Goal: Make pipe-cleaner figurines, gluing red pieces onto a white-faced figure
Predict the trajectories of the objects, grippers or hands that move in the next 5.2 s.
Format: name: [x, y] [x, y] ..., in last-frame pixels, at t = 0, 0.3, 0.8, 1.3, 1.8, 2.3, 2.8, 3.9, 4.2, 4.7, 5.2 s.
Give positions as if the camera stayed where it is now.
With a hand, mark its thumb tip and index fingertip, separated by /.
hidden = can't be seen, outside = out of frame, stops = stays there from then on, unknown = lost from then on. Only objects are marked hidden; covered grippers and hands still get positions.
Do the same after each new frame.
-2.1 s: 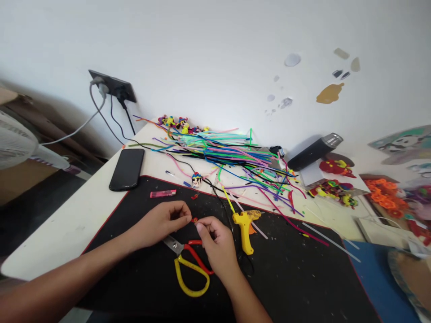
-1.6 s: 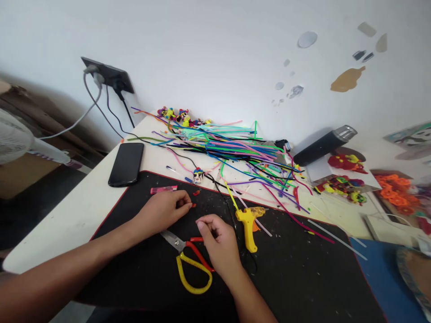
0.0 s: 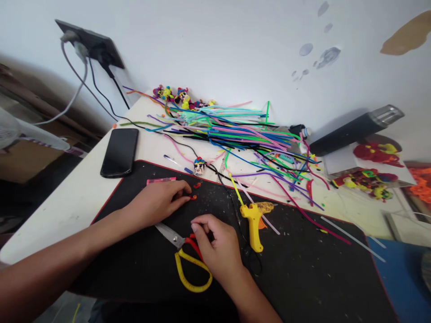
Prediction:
left hand: [188, 198]/[190, 195] [187, 192]/[189, 193] [196, 188]/[197, 185] [192, 188]/[196, 190] [195, 179]/[182, 179] [184, 183]/[175, 185] [173, 187]/[167, 193] [151, 217]/[153, 209] [151, 219]/[150, 215] [155, 223]/[154, 217] [155, 196]/[157, 202]
right hand: [196, 224]/[190, 226] [195, 225]/[189, 226] [195, 226]/[189, 226] [195, 225]/[189, 227] [195, 227]/[189, 228] [194, 225]/[189, 227] [196, 222]/[191, 224] [199, 222]/[197, 222] stops

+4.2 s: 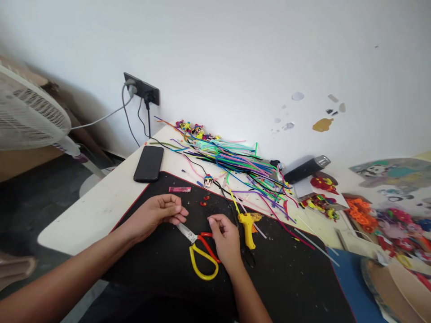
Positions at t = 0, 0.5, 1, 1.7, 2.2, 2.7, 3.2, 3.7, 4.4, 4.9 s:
left hand: [187, 207]/[180, 208] [190, 209]/[183, 209] [189, 193]/[183, 200] [203, 191]/[210, 197] [204, 191]/[211, 197] [203, 193]/[211, 198] [203, 191]/[210, 196] [210, 196]/[209, 196] [207, 197]/[207, 200] [206, 192]/[207, 198]

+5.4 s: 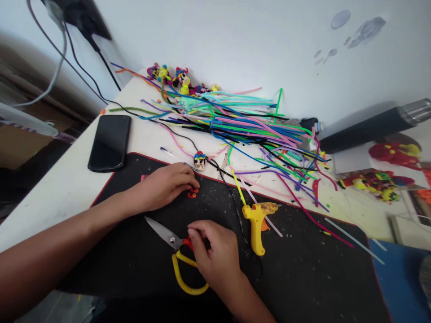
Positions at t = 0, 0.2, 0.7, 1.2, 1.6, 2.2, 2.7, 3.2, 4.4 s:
left hand: [193, 184]/[198, 189] [192, 183]/[197, 190] [190, 182]/[195, 187] [190, 183]/[195, 187] [191, 182]/[195, 187] [192, 183]/[182, 184] [169, 183]/[169, 178] [175, 189]/[177, 190] [176, 175]/[179, 162]
right hand: [192, 230]/[186, 230] [192, 230]/[186, 231] [192, 230]/[186, 230] [193, 226]/[188, 227] [194, 225]/[189, 226] [197, 226]/[192, 225] stops

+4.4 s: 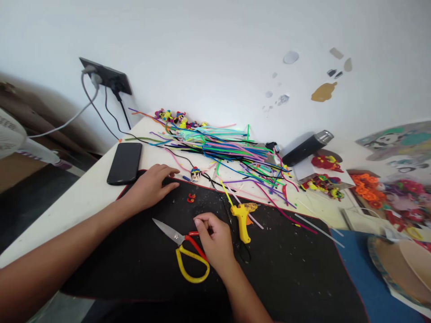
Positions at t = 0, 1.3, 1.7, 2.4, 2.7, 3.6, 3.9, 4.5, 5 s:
white-faced figure with red and blue hat: [195, 174] [194, 177] [191, 186] [190, 189] [191, 192] [196, 202] stops
left hand: [179, 182]/[180, 174] [196, 186]/[197, 167] [191, 200]/[197, 177] [190, 202]/[195, 177] [192, 204]/[197, 182] [194, 212]/[203, 193] stops
right hand: [197, 220]/[193, 223] [197, 222]/[192, 224] [198, 221]/[192, 224] [198, 220]/[193, 223] [201, 218]/[197, 216] [195, 223]/[200, 201] stops

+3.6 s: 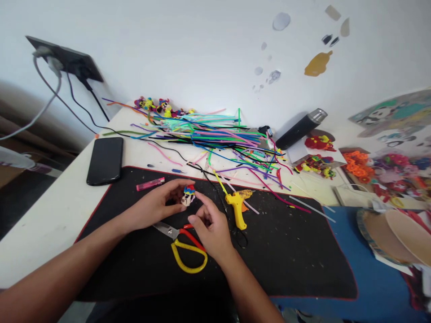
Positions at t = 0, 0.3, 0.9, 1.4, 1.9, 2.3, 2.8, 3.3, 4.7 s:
white-faced figure with red and blue hat: [188, 196] [188, 196] [188, 196] [188, 196] [176, 182] [175, 184] [173, 184] [172, 185] [175, 184]
left hand: [186, 206]/[195, 185] [186, 206]/[195, 185] [187, 206]/[194, 185] [186, 206]/[195, 185] [177, 188]/[179, 169] [176, 189]/[181, 174] [184, 191]/[187, 185] [204, 228]/[208, 265] [174, 182]/[177, 182]
right hand: [188, 217]/[193, 193] [188, 217]/[192, 194] [188, 217]/[194, 193] [188, 217]/[193, 193] [190, 215]/[191, 198] [190, 220]/[188, 210] [208, 222]/[200, 222] [156, 276]/[146, 275] [199, 233]/[193, 239]

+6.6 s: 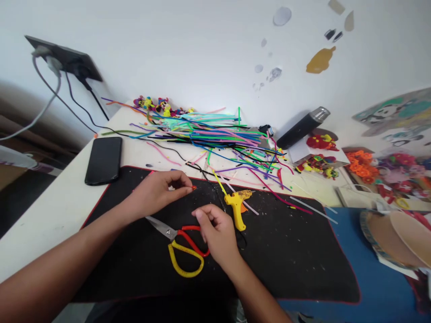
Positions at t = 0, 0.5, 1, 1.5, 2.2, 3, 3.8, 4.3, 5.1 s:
small curled red pipe-cleaner piece: [194, 188] [187, 182] [188, 182] [190, 184] [190, 187] [188, 188] [187, 191] [186, 192] [190, 192]
left hand: [193, 189]/[190, 191] [188, 183]/[189, 178] [186, 185]/[191, 180] [188, 187]/[191, 187] [188, 191]/[194, 188] [189, 189]/[193, 183] [188, 192]/[192, 187] stops
right hand: [197, 210]/[191, 217] [194, 183]/[192, 186] [192, 185]/[191, 187] [192, 188]/[191, 189] [192, 188]/[194, 192] [192, 189]/[192, 189] [190, 192]/[189, 192] [189, 194]/[190, 195] [193, 190]/[193, 195]

